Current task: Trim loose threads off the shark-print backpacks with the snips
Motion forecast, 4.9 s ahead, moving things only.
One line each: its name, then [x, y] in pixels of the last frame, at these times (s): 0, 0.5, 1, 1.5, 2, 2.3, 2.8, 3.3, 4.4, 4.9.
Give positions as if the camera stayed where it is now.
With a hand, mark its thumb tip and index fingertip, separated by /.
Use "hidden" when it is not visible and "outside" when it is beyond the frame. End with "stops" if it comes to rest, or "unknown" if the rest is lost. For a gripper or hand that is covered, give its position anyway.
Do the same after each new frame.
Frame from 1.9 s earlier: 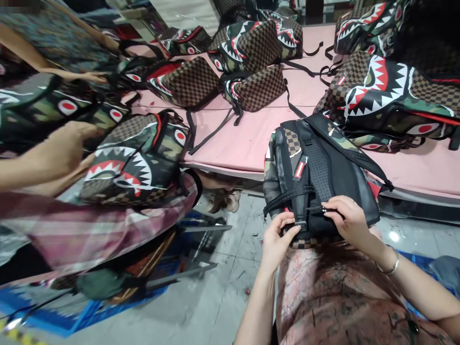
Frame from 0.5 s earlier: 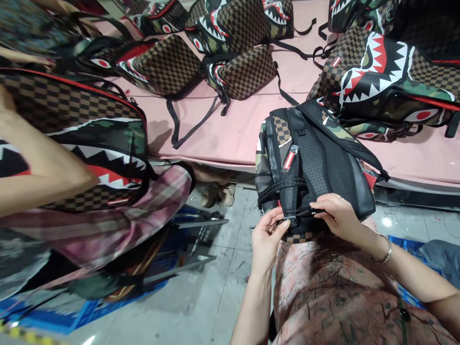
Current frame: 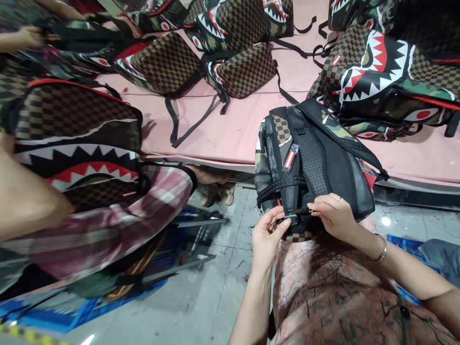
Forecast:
black thread snips with red ribbon: [309, 211] [304, 209] [303, 208] [287, 187] [289, 170] [292, 189] [284, 193] [284, 215] [289, 244] [299, 210]
left hand: [290, 220]/[283, 209] [291, 221]/[284, 209] [288, 221]/[282, 209] [287, 215]/[269, 198] [273, 202]/[272, 196] [264, 202]/[267, 200] [266, 203]/[269, 201] [269, 205]/[267, 202] [274, 211]/[271, 204] [273, 206]/[270, 200]
right hand: [314, 211]/[309, 208] [309, 210]/[302, 206] [306, 209]/[301, 207] [274, 194]/[279, 197] [279, 171]/[280, 171] [295, 192]/[290, 187] [291, 194]/[283, 190] [281, 213]/[272, 211] [299, 236]/[291, 236] [301, 212]/[300, 212]

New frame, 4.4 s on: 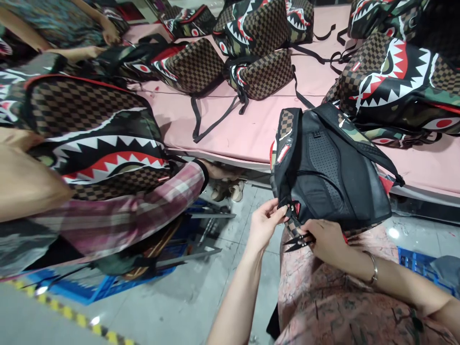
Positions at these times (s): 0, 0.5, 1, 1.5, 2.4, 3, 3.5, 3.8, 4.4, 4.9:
black thread snips with red ribbon: [300, 241] [312, 209] [308, 209] [299, 197] [302, 197] [300, 200] [310, 196] [312, 201] [313, 197] [307, 202]
left hand: [289, 207]/[285, 201] [288, 202]/[284, 197] [291, 204]/[285, 198] [287, 200]/[282, 193] [284, 196]/[277, 189] [289, 197]/[288, 204] [288, 201]/[291, 202] [297, 208]/[295, 202] [296, 205]/[294, 202] [288, 198]/[282, 207]
right hand: [310, 235]/[302, 234] [314, 210]/[313, 211] [309, 209]/[311, 211] [296, 208]/[296, 197] [289, 207]/[297, 204] [290, 209]/[301, 208] [304, 199]/[305, 194] [313, 203]/[310, 204] [315, 197]/[312, 198] [307, 206]/[305, 199]

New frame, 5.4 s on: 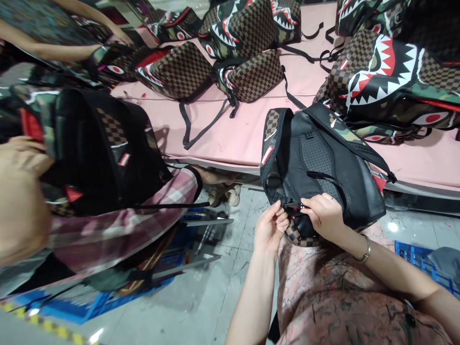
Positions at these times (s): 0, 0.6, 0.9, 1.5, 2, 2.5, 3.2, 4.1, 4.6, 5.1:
shark-print backpack with black back panel: [322, 172] [315, 177] [321, 177] [321, 174] [320, 172] [326, 171] [324, 172] [321, 184] [313, 182] [305, 180]
black thread snips with red ribbon: [300, 206] [338, 182] [354, 187] [356, 196] [348, 201] [362, 190] [343, 206] [332, 185] [316, 171] [308, 167]
left hand: [281, 203]/[276, 212] [271, 210]/[277, 207] [315, 198]/[317, 195] [334, 204]/[334, 204] [339, 210]/[338, 213] [341, 210]/[345, 208] [331, 212]/[325, 202] [272, 166]/[271, 166] [293, 176]/[293, 169] [290, 174]/[292, 167]
right hand: [304, 208]/[301, 202] [338, 182]/[341, 172] [341, 189]/[342, 187] [363, 201]/[358, 195] [354, 203]/[348, 201] [357, 196]/[349, 192] [350, 209]/[343, 204] [326, 183]/[323, 179] [313, 172]/[314, 171] [308, 169]/[308, 169]

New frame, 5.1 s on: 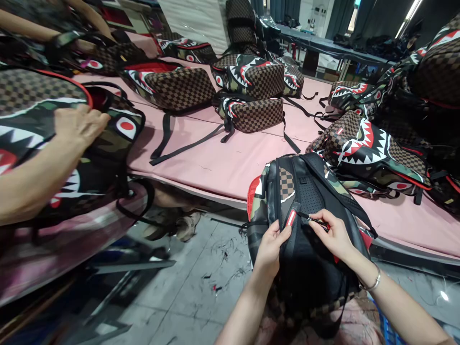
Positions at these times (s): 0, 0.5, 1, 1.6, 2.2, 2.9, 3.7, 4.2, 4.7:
shark-print backpack with black back panel: [308, 235] [304, 234] [304, 235] [298, 232] [292, 229] [291, 232] [298, 235] [303, 235] [307, 232]
black thread snips with red ribbon: [311, 219] [306, 215] [301, 206] [291, 198] [286, 196] [278, 211] [304, 216] [309, 221] [314, 223]
left hand: [293, 226]/[294, 217] [292, 226]/[293, 218] [273, 223]/[276, 212] [270, 220]/[277, 211] [267, 217]/[276, 209] [264, 215]/[274, 208] [269, 210]/[289, 206] [277, 210]/[296, 201] [283, 210]/[299, 200]
right hand: [312, 223]/[310, 222] [307, 219]/[305, 216] [305, 206]/[301, 201] [293, 200]/[288, 197] [290, 198]/[284, 196] [282, 209]/[277, 210] [311, 215]/[304, 210] [322, 222]/[312, 217] [325, 227]/[316, 218]

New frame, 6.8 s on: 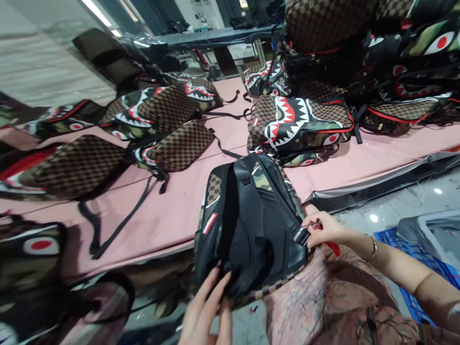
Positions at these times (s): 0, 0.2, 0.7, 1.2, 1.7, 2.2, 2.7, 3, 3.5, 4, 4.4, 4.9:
black thread snips with red ribbon: [317, 226] [305, 238] [303, 245] [306, 220] [305, 225] [298, 228] [311, 242] [300, 260] [295, 221] [293, 221] [294, 221] [327, 243]
left hand: [238, 298]/[238, 274] [271, 268]/[266, 248] [285, 239]/[288, 240] [278, 240]/[282, 240] [280, 238]/[285, 239] [278, 236]/[281, 240] [272, 224]/[276, 235] [280, 225]/[278, 234] [274, 229]/[273, 234] [278, 228]/[276, 233] [278, 227]/[276, 233] [271, 233]/[273, 231]
right hand: [305, 247]/[304, 233] [293, 261]/[291, 247] [295, 260]/[293, 250] [309, 220]/[305, 220] [306, 225]/[305, 224] [302, 225]/[300, 225] [307, 241]/[309, 244] [305, 246]/[301, 247] [300, 220]/[299, 219] [296, 224]/[295, 220] [298, 219]/[298, 218] [319, 253]/[324, 251]

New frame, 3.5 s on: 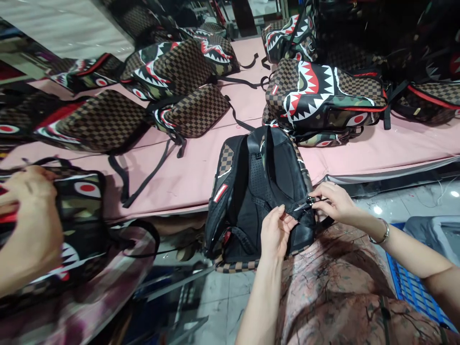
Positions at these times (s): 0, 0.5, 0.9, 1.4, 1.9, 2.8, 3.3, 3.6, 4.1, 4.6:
black thread snips with red ribbon: [308, 202] [305, 202] [306, 202] [337, 229] [332, 213] [315, 221] [327, 211] [324, 206] [317, 220] [317, 223]
left hand: [285, 207]/[282, 211] [289, 206]/[286, 210] [289, 205]/[286, 211] [281, 209]/[283, 208] [270, 260]/[283, 241] [307, 240]/[298, 220] [300, 234]/[309, 239] [309, 238]/[311, 232] [299, 237]/[297, 229] [297, 241]/[299, 235]
right hand: [313, 202]/[311, 201] [309, 205]/[308, 201] [311, 200]/[310, 199] [328, 237]/[332, 236] [319, 222]/[328, 228] [321, 225]/[316, 220] [324, 218]/[318, 210] [309, 212]/[315, 217] [324, 223]/[318, 219] [324, 224]/[319, 223]

